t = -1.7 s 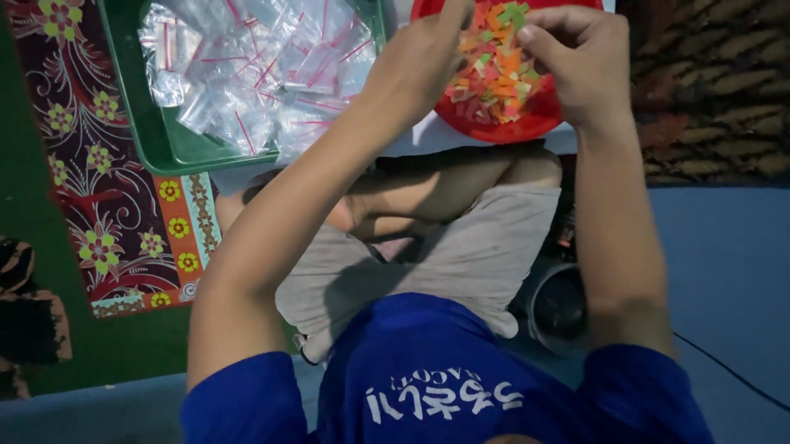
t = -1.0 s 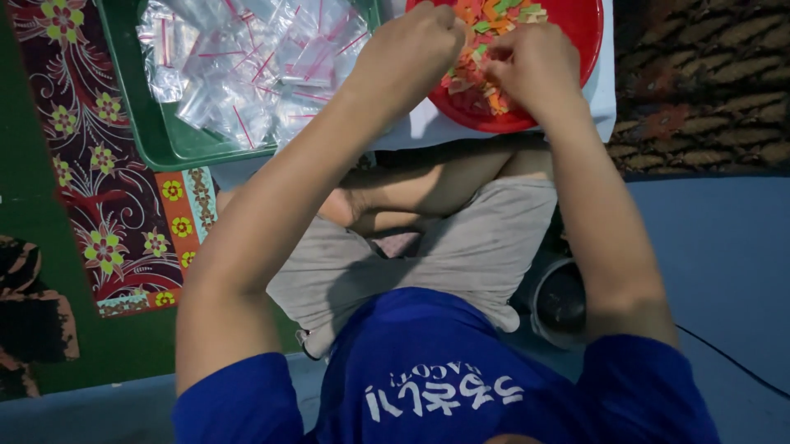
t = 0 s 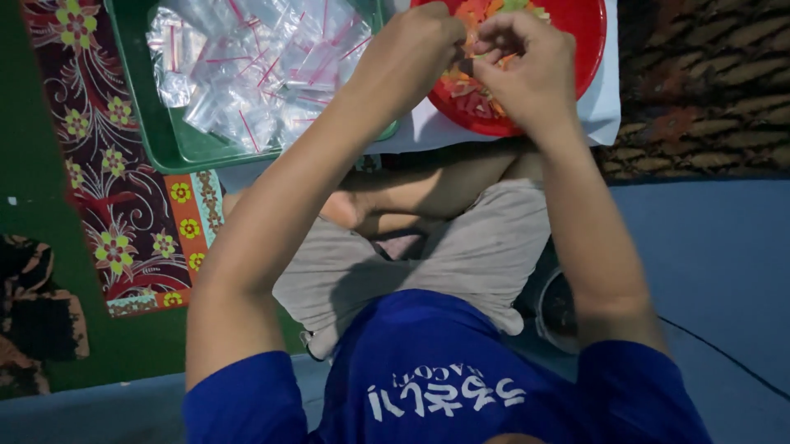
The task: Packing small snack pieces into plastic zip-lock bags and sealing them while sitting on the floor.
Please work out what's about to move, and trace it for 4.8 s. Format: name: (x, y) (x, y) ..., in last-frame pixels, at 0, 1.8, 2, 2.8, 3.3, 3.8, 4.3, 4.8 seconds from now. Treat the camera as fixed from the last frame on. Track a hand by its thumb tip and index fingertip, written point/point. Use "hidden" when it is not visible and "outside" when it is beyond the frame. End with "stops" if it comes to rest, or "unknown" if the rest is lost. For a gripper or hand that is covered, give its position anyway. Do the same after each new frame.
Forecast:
small clear zip-lock bag: hidden hidden hidden hidden (351, 182) (384, 219) (383, 209) (400, 234)
left hand: (454, 52)/(452, 52) (336, 115)/(333, 88) (330, 119)/(331, 93) (305, 123)/(247, 135) (349, 187)/(317, 183) (377, 217)/(381, 207) (395, 235)/(389, 230) (398, 237)/(396, 234)

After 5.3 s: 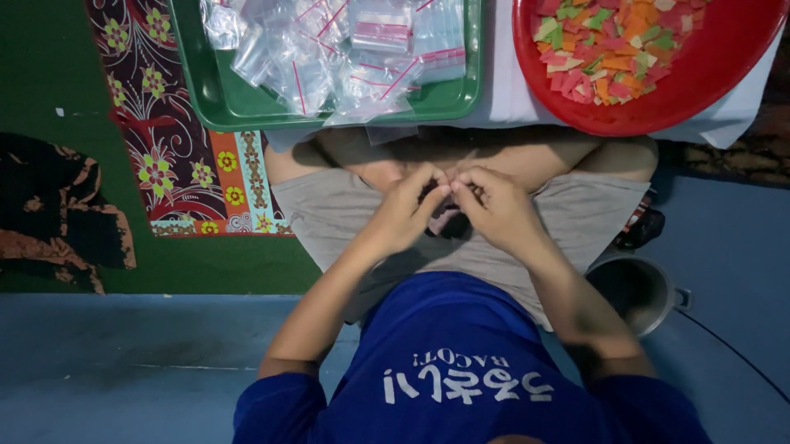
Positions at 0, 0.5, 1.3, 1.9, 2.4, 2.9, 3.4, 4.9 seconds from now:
small clear zip-lock bag: (447, 187) (455, 195) (555, 24) outside outside outside (584, 0) (555, 95)
left hand: (446, 188)/(446, 189) (454, 200)/(447, 197) (525, 55)/(532, 43) (545, 9)/(540, 10) (563, 7)/(557, 3) (561, 6)/outside (564, 14)/outside (542, 93)/(546, 93)
right hand: (453, 187)/(456, 188) (465, 194)/(481, 201) (576, 19)/outside (610, 8)/outside outside outside outside (563, 89)/(568, 96)

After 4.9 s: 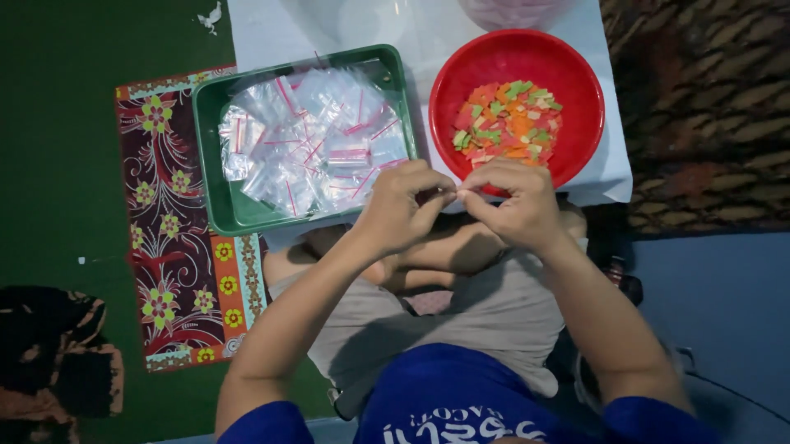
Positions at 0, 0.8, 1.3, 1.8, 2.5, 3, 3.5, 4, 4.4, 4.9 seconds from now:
small clear zip-lock bag: hidden hidden (355, 218) (337, 227) (407, 228) (401, 223) (407, 234) (416, 235) (416, 241) (422, 240)
left hand: (450, 195)/(452, 195) (383, 196)/(374, 157) (356, 229)/(340, 204) (307, 233)/(325, 223) (386, 220)/(388, 201) (389, 225)/(381, 196) (400, 244)/(403, 237) (416, 252)/(413, 250) (410, 244)/(406, 253) (408, 265)/(413, 258)

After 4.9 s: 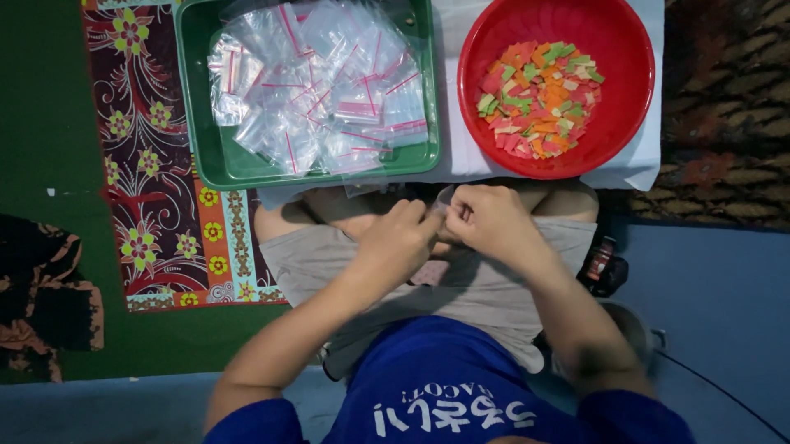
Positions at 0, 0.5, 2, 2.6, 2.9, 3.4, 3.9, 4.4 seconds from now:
small clear zip-lock bag: (443, 205) (448, 173) (499, 104) (506, 104) (511, 105) (512, 107) (513, 100) (513, 98)
pinch of colorful snack pieces: hidden hidden (573, 70) (541, 84) (525, 91) (518, 99) (511, 106) (512, 105)
left hand: (426, 231)/(432, 224) (433, 185)/(434, 179) (487, 112)/(486, 109) (494, 112)/(499, 80) (504, 113)/(501, 84) (500, 115)/(501, 91) (503, 104)/(503, 102) (500, 97)/(511, 70)
right hand: (452, 211)/(469, 222) (537, 125)/(556, 85) (572, 82)/(567, 71) (546, 97)/(541, 88) (533, 100)/(530, 84) (536, 95)/(538, 82) (521, 115)/(529, 89) (532, 99)/(531, 88)

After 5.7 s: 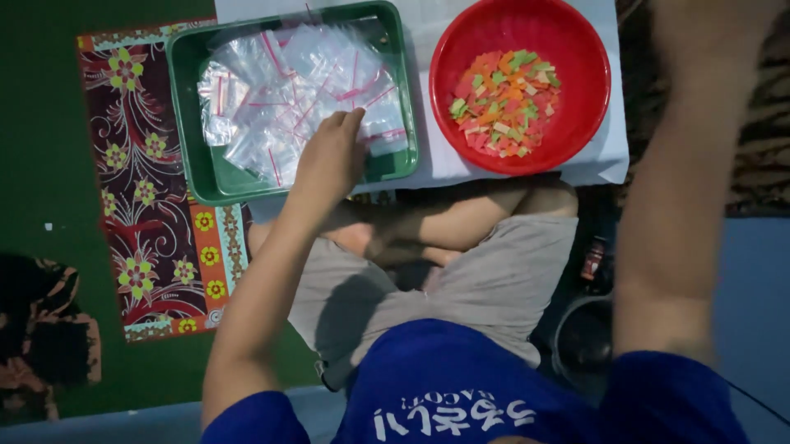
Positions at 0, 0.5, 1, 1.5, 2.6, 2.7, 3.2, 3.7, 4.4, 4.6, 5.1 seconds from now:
small clear zip-lock bag: hidden hidden (328, 111) (424, 206) (421, 207) (422, 207) (423, 211) (425, 176) (442, 108) (454, 94) (486, 108)
pinch of colorful snack pieces: hidden hidden hidden hidden hidden hidden hidden hidden hidden (524, 88) (508, 93)
left hand: (357, 150)/(361, 112) (343, 147)/(346, 139) (325, 122)/(326, 94) (415, 216)/(416, 211) (421, 217)/(421, 218) (418, 216)/(422, 220) (425, 225)/(423, 226) (432, 194)/(419, 186) (439, 123)/(442, 113) (440, 110)/(445, 100) (470, 114)/(470, 91)
right hand: outside (479, 140)/(481, 131) (449, 167)/(449, 151) (430, 208)/(428, 205) (428, 211)/(428, 220) (424, 213)/(432, 222) (440, 215)/(454, 228) (486, 132)/(495, 122) (516, 111)/(514, 102) (528, 97)/(528, 86) (515, 103)/(512, 89)

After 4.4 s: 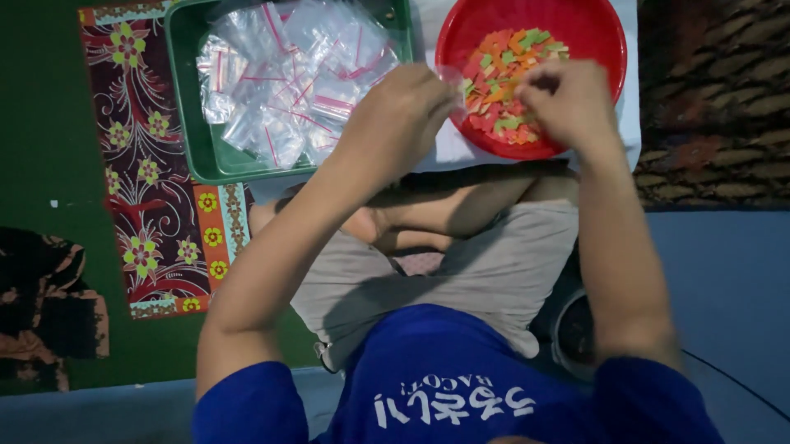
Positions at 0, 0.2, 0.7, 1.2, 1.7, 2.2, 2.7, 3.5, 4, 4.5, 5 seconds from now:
small clear zip-lock bag: (451, 89) (463, 75) (496, 90) (493, 87) (494, 100) (490, 106) (495, 107) (498, 109) hidden hidden hidden
pinch of colorful snack pieces: hidden (537, 69) (520, 74) (500, 74) (492, 104) (490, 111) (495, 112) (497, 114) hidden hidden hidden
left hand: (447, 105)/(450, 95) (448, 92)/(453, 80) (479, 96)/(481, 72) (481, 92)/(475, 75) (481, 96)/(477, 89) (479, 101)/(481, 99) (483, 109)/(481, 103) (485, 110)/(486, 102) (354, 120)/(349, 93) (345, 127)/(348, 111) (318, 140)/(326, 129)
right hand: (527, 94)/(526, 85) (541, 79)/(541, 67) (528, 85)/(525, 70) (508, 79)/(511, 56) (507, 102)/(507, 87) (499, 108)/(500, 96) (504, 103)/(503, 94) (503, 102)/(502, 96) unknown

